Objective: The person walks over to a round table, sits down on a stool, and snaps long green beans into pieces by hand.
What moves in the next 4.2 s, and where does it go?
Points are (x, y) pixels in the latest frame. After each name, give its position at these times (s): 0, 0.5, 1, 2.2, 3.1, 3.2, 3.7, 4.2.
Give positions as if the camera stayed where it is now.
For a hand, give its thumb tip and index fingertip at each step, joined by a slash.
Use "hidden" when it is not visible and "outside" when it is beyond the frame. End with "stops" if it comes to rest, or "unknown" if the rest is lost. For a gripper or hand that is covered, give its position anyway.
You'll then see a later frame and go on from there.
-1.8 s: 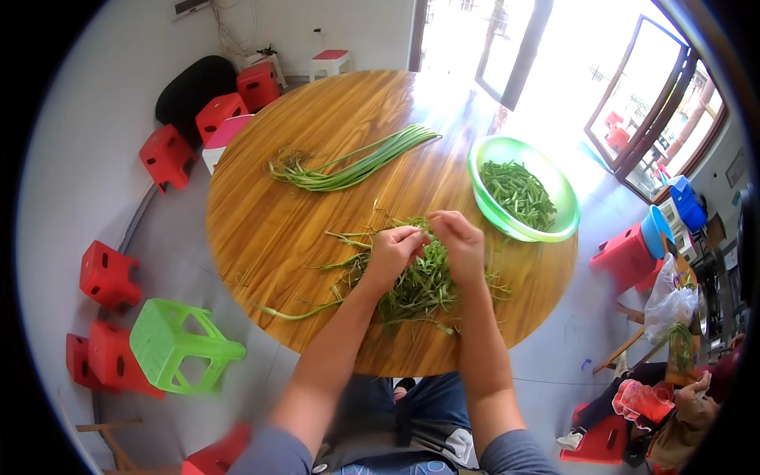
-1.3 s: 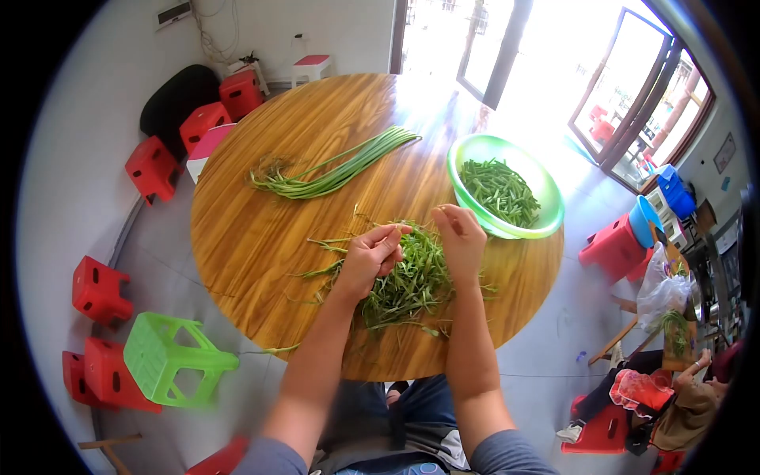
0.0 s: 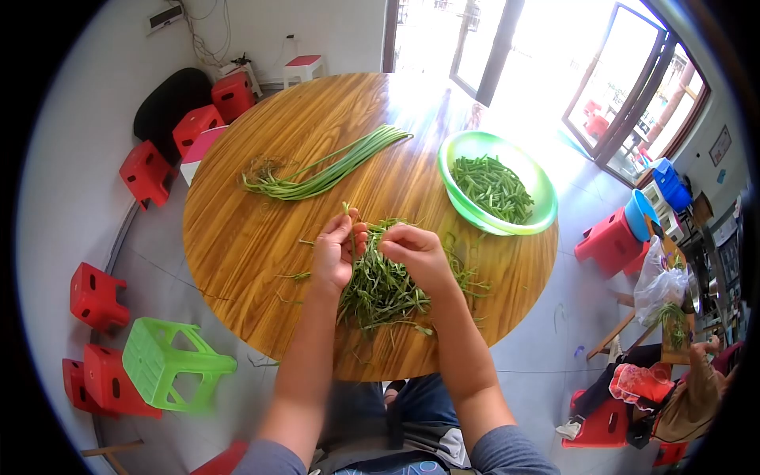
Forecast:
long green bean stalk: (351, 235) (365, 227) (386, 239) (382, 234) (344, 222) (349, 222) (393, 246) (373, 242)
left hand: (346, 217)/(353, 211) (362, 221)/(372, 213) (388, 237)/(398, 239) (378, 229)/(391, 228) (335, 213)/(347, 206) (344, 214)/(357, 208) (395, 243)/(405, 245) (377, 236)/(384, 245)
right hand: (382, 248)/(384, 244) (388, 238)/(387, 235) (401, 223)/(397, 220) (430, 207)/(420, 207) (416, 239)/(410, 238) (399, 243)/(395, 238) (401, 227)/(397, 222) (381, 244)/(383, 237)

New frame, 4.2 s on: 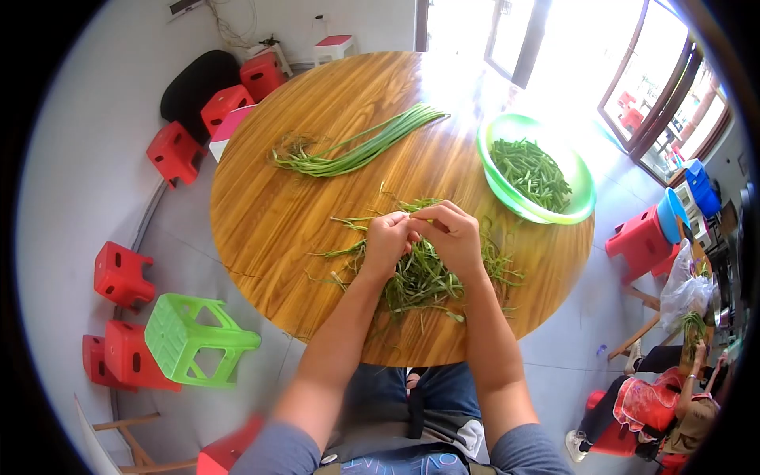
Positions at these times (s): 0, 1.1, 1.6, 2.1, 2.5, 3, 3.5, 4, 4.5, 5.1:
long green bean stalk: (408, 222) (412, 213) (414, 214) (434, 234) (410, 225) (414, 226) (403, 211) (427, 226) (435, 230) (415, 221)
left hand: (412, 216)/(419, 226) (403, 205)/(411, 195) (408, 204)/(419, 201) (431, 223)/(442, 232) (414, 215)/(423, 221) (422, 226)/(426, 233) (401, 201)/(415, 199) (426, 218)/(438, 220) (429, 220)/(440, 221) (414, 207)/(429, 212)
right hand: (417, 225)/(420, 217) (426, 223)/(430, 222) (432, 214)/(433, 210) (453, 199)/(450, 200) (413, 223)/(417, 217) (421, 225)/(423, 217) (457, 188)/(459, 190) (447, 203)/(452, 189) (441, 236)/(447, 235) (482, 254)/(483, 239)

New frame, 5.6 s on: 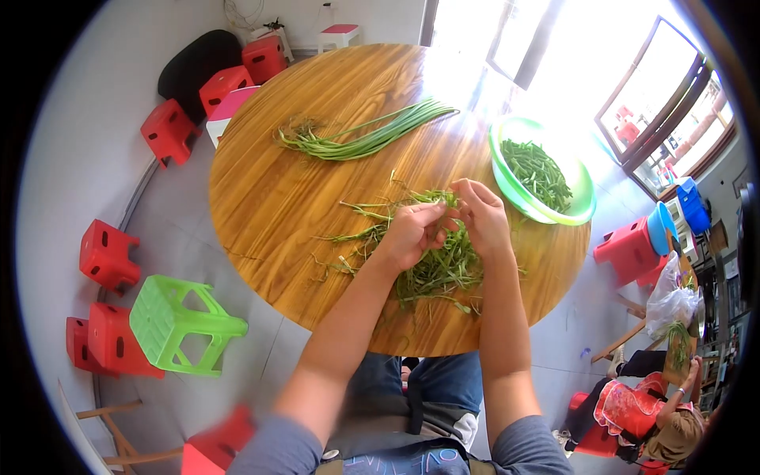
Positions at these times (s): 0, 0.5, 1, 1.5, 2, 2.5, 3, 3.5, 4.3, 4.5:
long green bean stalk: (449, 208) (425, 196) (425, 199) (438, 213) (460, 221) (451, 217) (434, 221) (434, 200) (439, 212) (445, 211)
left hand: (444, 206)/(455, 213) (442, 206)/(448, 202) (448, 208)/(443, 212) (457, 211)/(448, 201) (459, 222)/(463, 222) (449, 215)/(456, 228) (436, 208)/(443, 219) (433, 194)/(447, 194) (443, 206)/(448, 206) (445, 208)/(451, 209)
right hand: (465, 183)/(454, 185) (509, 182)/(478, 169) (494, 183)/(476, 179) (475, 191)/(466, 192) (473, 192)/(462, 195) (465, 197)/(460, 196) (454, 203)/(455, 195) (475, 191)/(471, 189) (462, 195)/(464, 193) (458, 201)/(459, 198)

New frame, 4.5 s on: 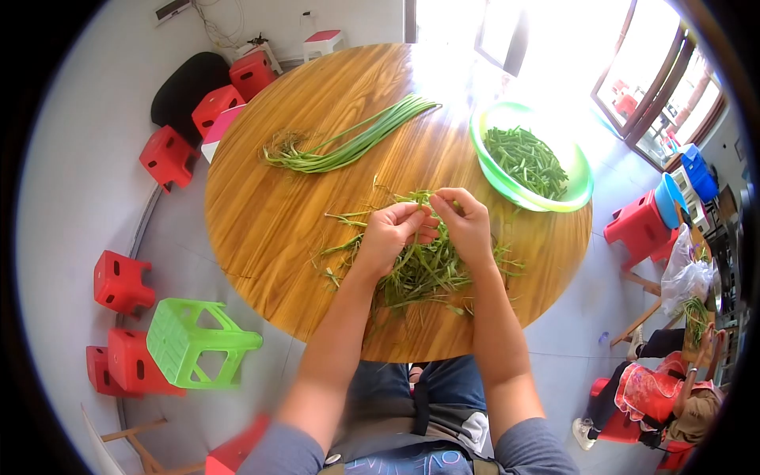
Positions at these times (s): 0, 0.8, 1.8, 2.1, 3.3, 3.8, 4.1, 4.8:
long green bean stalk: (423, 214) (377, 193) (429, 233) (406, 221) (433, 218) (416, 220) (376, 195) (417, 212)
left hand: (422, 210)/(430, 210) (371, 189)/(382, 182) (430, 223)/(441, 233) (412, 214)/(421, 224) (427, 221)/(441, 216) (412, 205)/(423, 203) (370, 190)/(379, 183) (410, 201)/(420, 208)
right hand: (434, 201)/(437, 198) (492, 197)/(489, 195) (446, 193)/(440, 194) (418, 218)/(418, 210) (458, 188)/(447, 193) (435, 206)/(433, 203) (450, 210)/(448, 208) (439, 196)/(434, 198)

